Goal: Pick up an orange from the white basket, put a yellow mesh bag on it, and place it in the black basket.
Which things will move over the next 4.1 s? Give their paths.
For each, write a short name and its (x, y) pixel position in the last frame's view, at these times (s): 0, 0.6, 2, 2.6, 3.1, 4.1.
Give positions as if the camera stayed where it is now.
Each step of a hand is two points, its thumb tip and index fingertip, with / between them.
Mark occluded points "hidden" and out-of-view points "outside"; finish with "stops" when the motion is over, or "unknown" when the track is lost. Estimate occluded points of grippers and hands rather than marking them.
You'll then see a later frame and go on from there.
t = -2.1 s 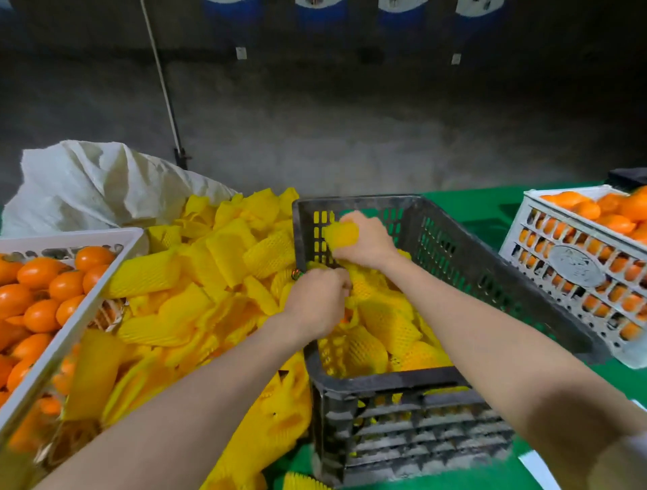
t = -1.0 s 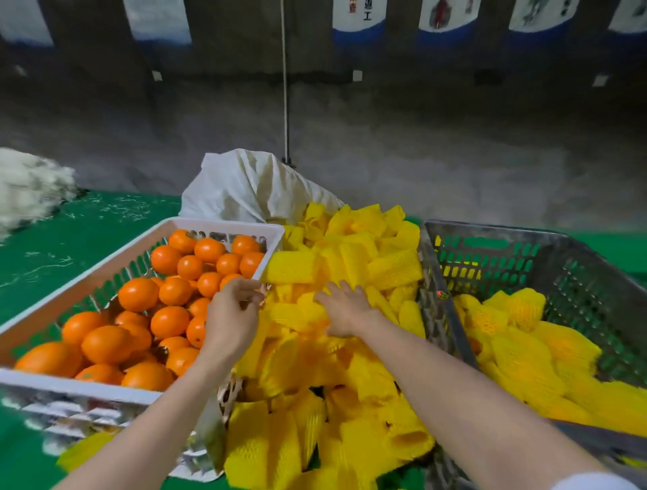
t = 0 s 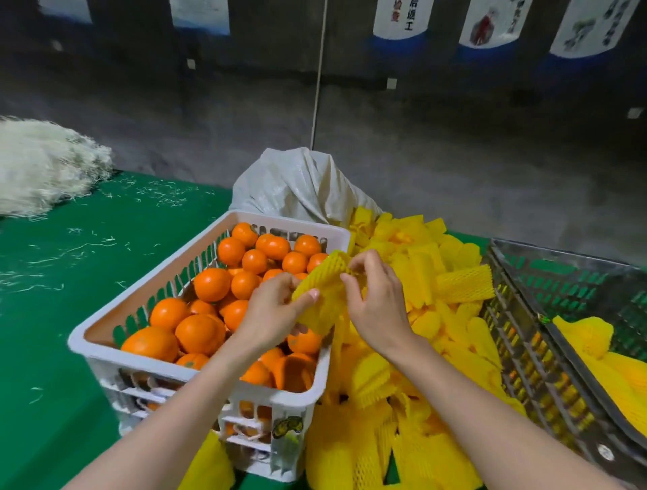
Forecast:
yellow foam mesh sleeve: (322, 289) (268, 313) (437, 340) (453, 341) (442, 338) (461, 349)
orange: (238, 315) (215, 322) (398, 306) (418, 333) (416, 330) (437, 333)
left hand: (317, 289)/(305, 295) (217, 328)/(220, 308) (425, 303)/(412, 289) (428, 296)/(438, 304) (414, 289)/(434, 301) (481, 314)/(487, 332)
right hand: (343, 273)/(348, 270) (293, 303)/(291, 302) (442, 322)/(446, 317) (457, 306)/(456, 329) (456, 302)/(433, 301) (470, 303)/(472, 309)

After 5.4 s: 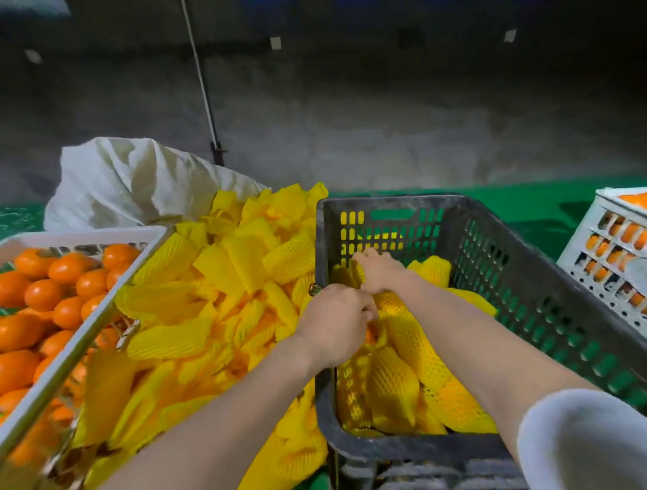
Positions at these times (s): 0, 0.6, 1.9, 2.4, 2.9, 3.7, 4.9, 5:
yellow foam mesh sleeve: hidden hidden outside outside outside outside (41, 403) (42, 404)
orange: hidden hidden hidden hidden hidden outside (33, 391) (38, 396)
left hand: (369, 301)/(377, 306) (266, 301)/(290, 289) outside unknown
right hand: (362, 290)/(354, 258) (265, 240)/(261, 233) outside/(10, 348) outside outside (38, 352)/outside (142, 298)/(151, 328) (150, 305)/(137, 335)

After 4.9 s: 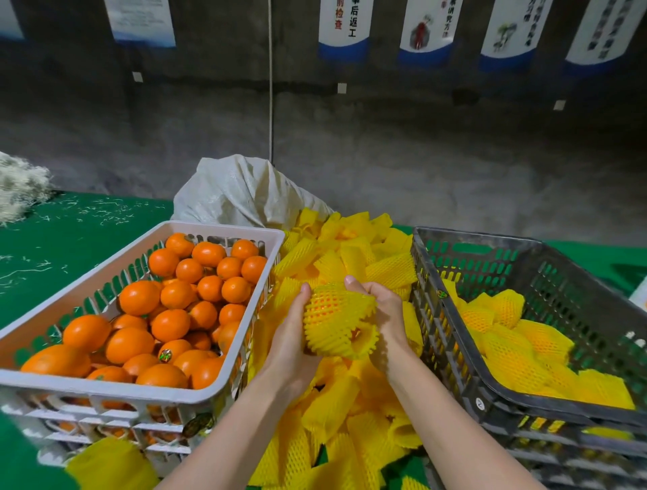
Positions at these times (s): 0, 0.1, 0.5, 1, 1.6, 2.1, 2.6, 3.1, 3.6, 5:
yellow foam mesh sleeve: (340, 321) (334, 323) (323, 323) (343, 325) (355, 321) (452, 288) (579, 360) (560, 361) stops
orange: (330, 314) (327, 319) (318, 313) (346, 328) (354, 322) (447, 284) (580, 354) (558, 362) stops
yellow foam mesh sleeve: hidden hidden hidden hidden hidden hidden hidden hidden (303, 366) (200, 316)
left hand: (311, 284)/(337, 289) (306, 282)/(328, 287) (295, 273)/(292, 315) (318, 278)/(331, 307) (356, 282)/(360, 295) (385, 251)/(414, 258) (504, 326)/(499, 334) (431, 267)/(450, 274) (296, 280)/(311, 281) (238, 264)/(230, 248)
right hand: (344, 275)/(349, 297) (344, 282)/(339, 301) (343, 279)/(328, 282) (353, 289)/(333, 299) (370, 287)/(371, 270) (416, 286)/(439, 257) (540, 350)/(538, 318) (518, 267)/(518, 255) (303, 368)/(296, 344) (219, 299)/(219, 292)

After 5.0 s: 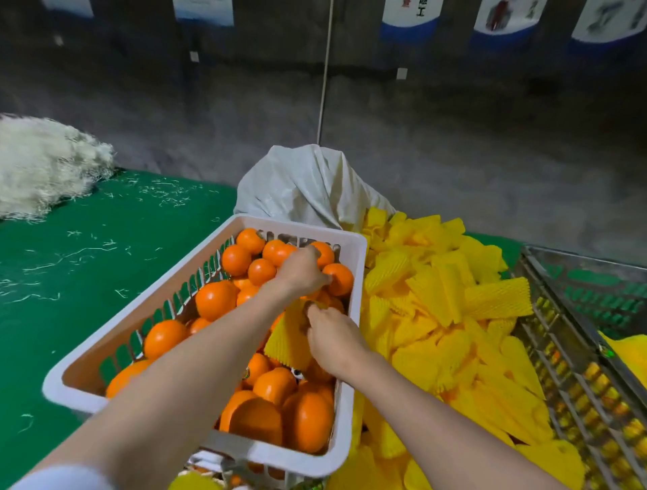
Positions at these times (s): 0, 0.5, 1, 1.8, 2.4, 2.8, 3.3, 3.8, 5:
yellow foam mesh sleeve: (289, 337) (297, 347) (325, 351) (537, 406) (516, 406) (529, 406) (514, 403) (521, 412) (632, 333)
orange: (338, 279) (333, 290) (310, 295) (497, 371) (521, 409) (519, 403) (514, 401) (524, 425) (638, 336)
left hand: (326, 275)/(315, 255) (324, 303)/(336, 277) (312, 314)/(319, 281) (541, 395)/(498, 327) (467, 358)/(508, 366) (486, 344)/(525, 363) (477, 348)/(481, 383) (487, 351)/(480, 371) outside
right hand: (311, 320)/(309, 309) (301, 327)/(305, 324) (345, 320)/(358, 314) (513, 353)/(537, 350) (580, 357)/(573, 398) (544, 370)/(522, 381) (540, 366)/(501, 347) (563, 376)/(522, 369) (619, 342)/(642, 311)

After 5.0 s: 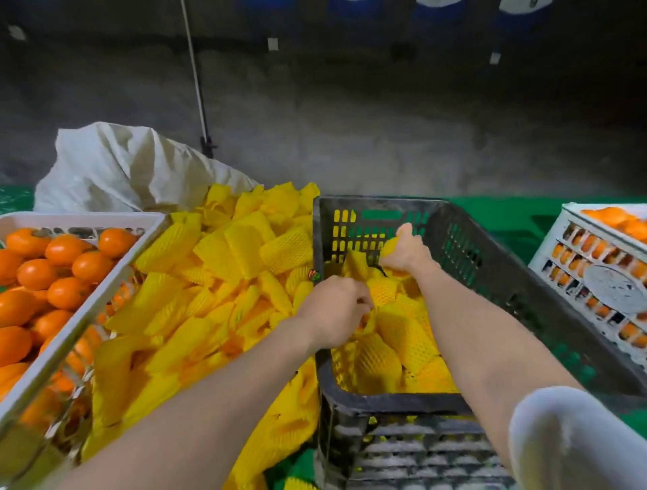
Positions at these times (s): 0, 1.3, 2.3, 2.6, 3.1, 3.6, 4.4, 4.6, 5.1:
yellow foam mesh sleeve: hidden (177, 343) outside outside (2, 375) (78, 401) (118, 404) (127, 399) (98, 399)
small black and gold sticker: hidden hidden outside hidden hidden hidden (71, 402) hidden hidden
left hand: (367, 299)/(369, 304) outside outside outside outside (33, 385)/(41, 380) (72, 392)/(87, 371) (76, 392)/(84, 385) (41, 382)/(43, 385)
right hand: (379, 265)/(398, 235) (194, 350)/(184, 332) outside outside (32, 333)/(13, 318) (70, 371)/(78, 349) (81, 389)/(95, 349) (86, 383)/(101, 348) (93, 366)/(95, 357)

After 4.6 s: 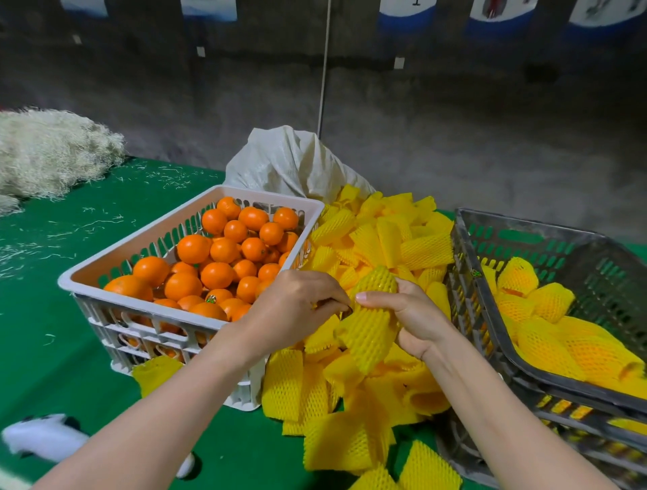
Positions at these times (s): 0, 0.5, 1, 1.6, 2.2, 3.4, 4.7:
yellow foam mesh sleeve: (371, 319) (350, 314) (328, 340) (306, 358) (298, 373) (298, 358) (329, 280)
left hand: (347, 304)/(349, 301) (322, 293)/(323, 295) (294, 324)/(305, 321) (271, 346)/(284, 336) (280, 349)/(277, 356) (231, 358)/(235, 371) (309, 299)/(322, 276)
right hand: (355, 300)/(349, 282) (344, 293)/(346, 287) (311, 323)/(318, 308) (288, 337)/(300, 313) (281, 354)/(277, 346) (282, 338)/(282, 335) (354, 298)/(350, 278)

